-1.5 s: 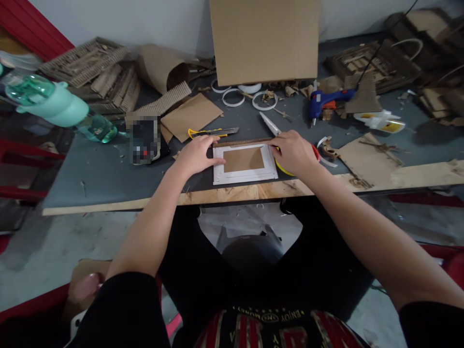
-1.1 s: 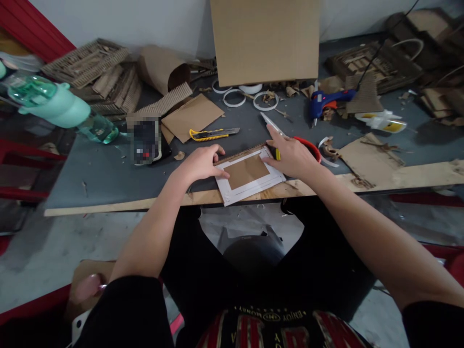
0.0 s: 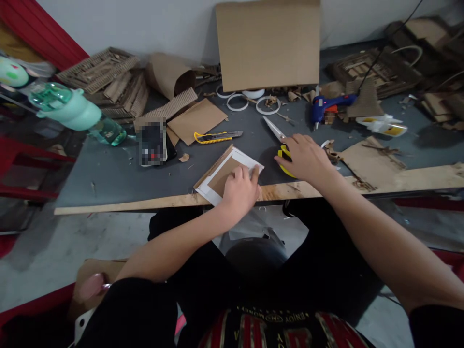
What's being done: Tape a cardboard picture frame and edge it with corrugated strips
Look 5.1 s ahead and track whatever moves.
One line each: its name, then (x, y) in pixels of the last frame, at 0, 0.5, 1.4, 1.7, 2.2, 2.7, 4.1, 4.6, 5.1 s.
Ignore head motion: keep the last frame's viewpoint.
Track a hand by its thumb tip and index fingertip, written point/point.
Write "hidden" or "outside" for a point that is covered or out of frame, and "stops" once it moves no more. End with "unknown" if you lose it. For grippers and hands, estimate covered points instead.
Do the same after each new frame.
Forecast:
white-edged cardboard picture frame: (228, 178) (241, 166) (248, 170) (249, 169) (255, 182) (259, 175) (247, 168) stops
corrugated cardboard strip: (168, 109) (168, 109) (168, 109) (168, 109) (168, 109) (168, 109) hidden (153, 97) (213, 119)
left hand: (254, 184)/(256, 165) (255, 181)/(259, 166) (275, 202)/(262, 173) (280, 198)/(260, 180) (244, 171)/(232, 146) (244, 152)/(236, 139) unknown
right hand: (276, 155)/(277, 144) (322, 131)/(322, 135) (270, 155)/(263, 156) (271, 156)/(266, 152) (256, 168)/(261, 160) (262, 152)/(271, 154) (271, 158)/(273, 134) (276, 151)/(275, 134) (274, 153)/(276, 125)

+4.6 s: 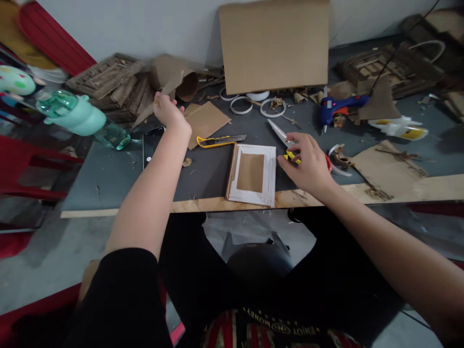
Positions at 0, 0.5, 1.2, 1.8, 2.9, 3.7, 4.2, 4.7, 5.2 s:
white-edged cardboard picture frame: (252, 174) (252, 174) (257, 177) (252, 190) (246, 192) (254, 206) (256, 209) (262, 200) (262, 202)
corrugated cardboard strip: (156, 102) (215, 126) stops
right hand: (281, 156)/(281, 138) (280, 158)/(282, 129) (255, 185)/(268, 144) (264, 178)/(263, 156) (282, 157)/(281, 161) (263, 167)/(261, 171) (266, 170)/(266, 175) (265, 162)/(264, 168) (265, 162)/(262, 164)

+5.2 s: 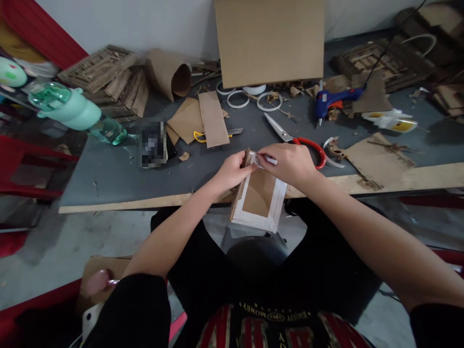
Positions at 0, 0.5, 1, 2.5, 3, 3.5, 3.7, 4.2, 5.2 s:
white-edged cardboard picture frame: (259, 193) (260, 185) (264, 189) (264, 188) (254, 185) (261, 181) (261, 183) (266, 190) (263, 191)
smartphone in pale case: (153, 144) (153, 144) (153, 144) (153, 144) (153, 144) (153, 138) (151, 138) (135, 141) (134, 150)
left hand: (257, 166)/(257, 162) (249, 159)/(252, 152) (254, 165)/(254, 161) (259, 156)/(255, 163) (253, 152)/(251, 161) (175, 141)/(164, 138) (172, 139)/(157, 143) (171, 138)/(134, 125) (249, 166)/(246, 168)
right hand: (262, 155)/(259, 157) (257, 148)/(253, 149) (257, 149)/(253, 151) (262, 148)/(261, 156) (261, 147)/(260, 149) (267, 142)/(264, 148) (265, 145)/(262, 150) (262, 151)/(258, 157) (255, 151)/(254, 156)

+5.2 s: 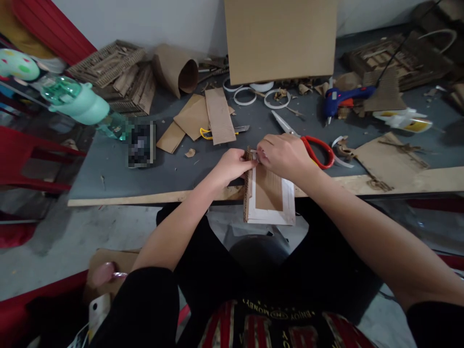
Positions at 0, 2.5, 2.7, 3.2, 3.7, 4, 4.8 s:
white-edged cardboard picture frame: (269, 189) (273, 188) (279, 190) (282, 185) (274, 180) (274, 179) (262, 182)
corrugated cardboard strip: (220, 115) (220, 115) (220, 113) (208, 111) stops
yellow utility knife: (236, 130) (236, 130) (236, 130) (227, 131) (261, 124) (308, 115) (293, 143)
left hand: (255, 164)/(253, 165) (239, 142)/(244, 129) (232, 142)/(239, 137) (219, 140)/(221, 129) (258, 139)/(256, 143) (257, 158)/(244, 147) (264, 153)/(252, 151)
right hand: (262, 149)/(261, 154) (262, 146)/(271, 155) (267, 148)/(275, 156) (269, 141)/(276, 154) (259, 134)/(249, 137) (288, 119)/(285, 131) (280, 141)/(283, 148)

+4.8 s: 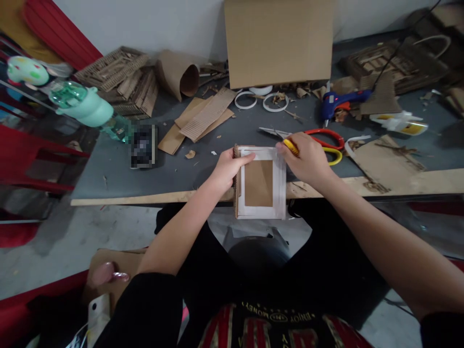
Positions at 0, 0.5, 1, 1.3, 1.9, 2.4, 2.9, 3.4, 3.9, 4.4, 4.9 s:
white-edged cardboard picture frame: (260, 183) (254, 172) (256, 171) (257, 172) (252, 164) (252, 146) (255, 150) (255, 147) (251, 148) (251, 149) (256, 157)
yellow utility knife: (289, 145) (284, 150) (284, 152) (283, 152) (274, 143) (266, 125) (269, 127) (268, 119) (267, 124) (269, 125) (289, 111)
left hand: (261, 154)/(251, 152) (246, 141)/(241, 140) (249, 140)/(242, 144) (249, 143)/(242, 145) (246, 135)/(241, 139) (236, 127)/(237, 122) (240, 129)/(239, 127) (234, 128)/(233, 126) (234, 127)/(233, 128) (235, 127)/(234, 128) (244, 132)/(240, 136)
right hand: (278, 143)/(280, 150) (273, 147)/(271, 135) (272, 149)/(272, 138) (271, 150)/(270, 140) (266, 143)/(267, 135) (259, 128)/(261, 118) (264, 131)/(266, 125) (260, 122)/(264, 120) (259, 130)/(260, 124) (261, 128)/(263, 121) (278, 113)/(287, 103)

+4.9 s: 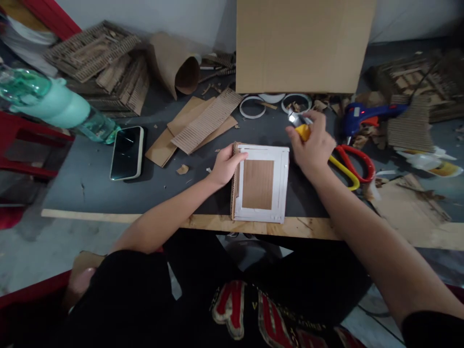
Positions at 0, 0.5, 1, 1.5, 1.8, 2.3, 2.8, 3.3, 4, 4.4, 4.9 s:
white-edged cardboard picture frame: (259, 184) (259, 173) (259, 175) (259, 172) (256, 174) (259, 189) (262, 184) (262, 178) (260, 180) (261, 183) (259, 180)
yellow utility knife: (304, 130) (286, 150) (286, 151) (281, 148) (289, 147) (287, 155) (283, 154) (285, 151) (284, 151) (284, 152) (291, 149)
left hand: (248, 152)/(243, 153) (242, 148)/(241, 136) (253, 148)/(245, 137) (253, 145)/(246, 136) (252, 146)/(246, 137) (260, 161)/(256, 150) (257, 153)/(251, 143) (257, 147)/(254, 151) (256, 141)/(248, 154) (256, 148)/(246, 157) (251, 156)/(250, 146)
right hand: (290, 128)/(302, 116) (275, 147)/(271, 134) (274, 151)/(276, 134) (271, 148)/(279, 131) (278, 144)/(277, 133) (276, 158)/(271, 150) (280, 156)/(273, 148) (280, 154)/(277, 148) (278, 154)/(277, 149) (278, 154)/(278, 148) (279, 151)/(277, 142)

